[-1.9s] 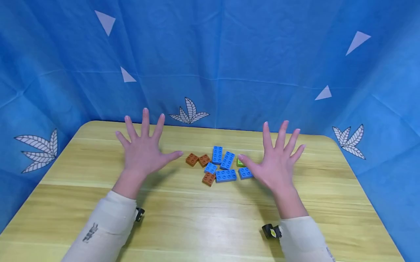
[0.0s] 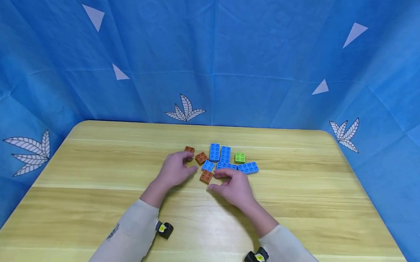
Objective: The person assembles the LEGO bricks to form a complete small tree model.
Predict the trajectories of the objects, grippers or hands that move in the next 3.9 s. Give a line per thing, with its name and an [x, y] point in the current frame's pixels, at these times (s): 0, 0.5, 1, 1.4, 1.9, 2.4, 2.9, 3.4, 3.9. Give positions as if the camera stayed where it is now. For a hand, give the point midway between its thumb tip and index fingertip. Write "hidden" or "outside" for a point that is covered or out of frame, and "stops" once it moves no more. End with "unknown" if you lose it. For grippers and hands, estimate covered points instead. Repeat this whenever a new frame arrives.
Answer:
brown square brick: [201, 158] [202, 157] [202, 157] [202, 156] [198, 154] [201, 163] [204, 169] stops
left hand: [198, 161] [202, 157] [203, 157] [203, 157] [199, 155] [203, 164] [205, 169] [208, 171] [211, 171]

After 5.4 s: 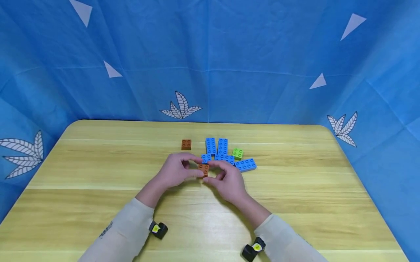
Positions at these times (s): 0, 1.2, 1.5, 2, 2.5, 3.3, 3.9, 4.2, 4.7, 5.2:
brown square brick: [186, 145] [186, 144] [187, 144] [188, 147] [195, 154] [203, 166] stops
left hand: [205, 166] [188, 142] [188, 144] [189, 148] [197, 154] [204, 167] stops

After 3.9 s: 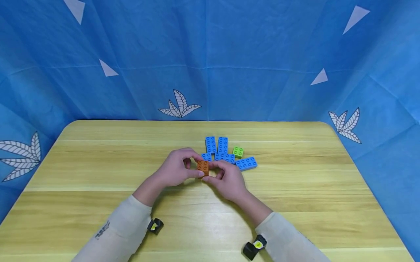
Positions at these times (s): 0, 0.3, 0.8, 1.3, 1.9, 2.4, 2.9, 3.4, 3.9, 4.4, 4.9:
long blue brick: [211, 145] [211, 145] [211, 145] [211, 145] [211, 145] [211, 145] [211, 145] [211, 145] [207, 145] [202, 148] [197, 148]
left hand: [205, 168] [206, 168] [207, 168] [207, 167] [208, 168] [201, 153] [210, 140] [211, 143] [206, 143] [205, 145] [196, 148]

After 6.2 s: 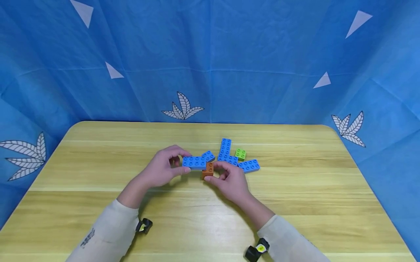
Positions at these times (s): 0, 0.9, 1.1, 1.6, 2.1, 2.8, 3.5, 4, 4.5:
left hand: [193, 163] [193, 165] [195, 165] [195, 166] [195, 166] [197, 165] [201, 167] stops
right hand: [209, 172] [210, 169] [210, 169] [204, 165] [204, 166] [204, 166] [227, 166] [251, 161] [252, 166]

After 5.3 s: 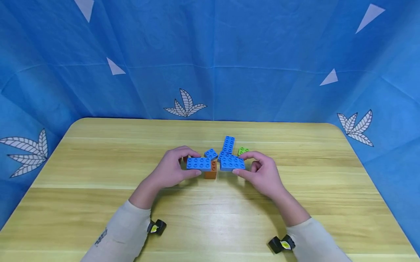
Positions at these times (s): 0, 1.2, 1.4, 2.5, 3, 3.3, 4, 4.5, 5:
small blue square brick: [211, 154] [211, 154] [211, 154] [211, 154] [211, 154] [215, 151] [219, 144] stops
left hand: [203, 164] [219, 164] [219, 164] [209, 163] [204, 148] [210, 147] [221, 153] [224, 156] [220, 156]
right hand: [238, 165] [229, 164] [229, 164] [232, 165] [236, 167] stops

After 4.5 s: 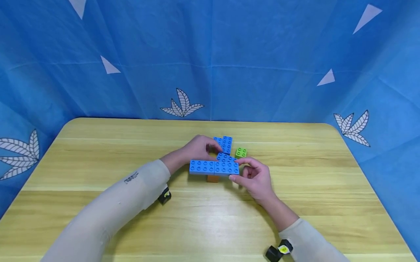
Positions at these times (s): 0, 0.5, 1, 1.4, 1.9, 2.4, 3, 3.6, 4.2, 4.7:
long blue brick: [226, 158] [222, 158] [210, 151] [204, 142] [206, 153] [208, 157] stops
left hand: [222, 157] [217, 156] [205, 151] [198, 144] [201, 154] [202, 157] stops
right hand: [234, 169] [234, 169] [234, 167] [233, 164] [233, 163] [233, 162] [233, 163] [223, 157] [220, 159] [219, 160]

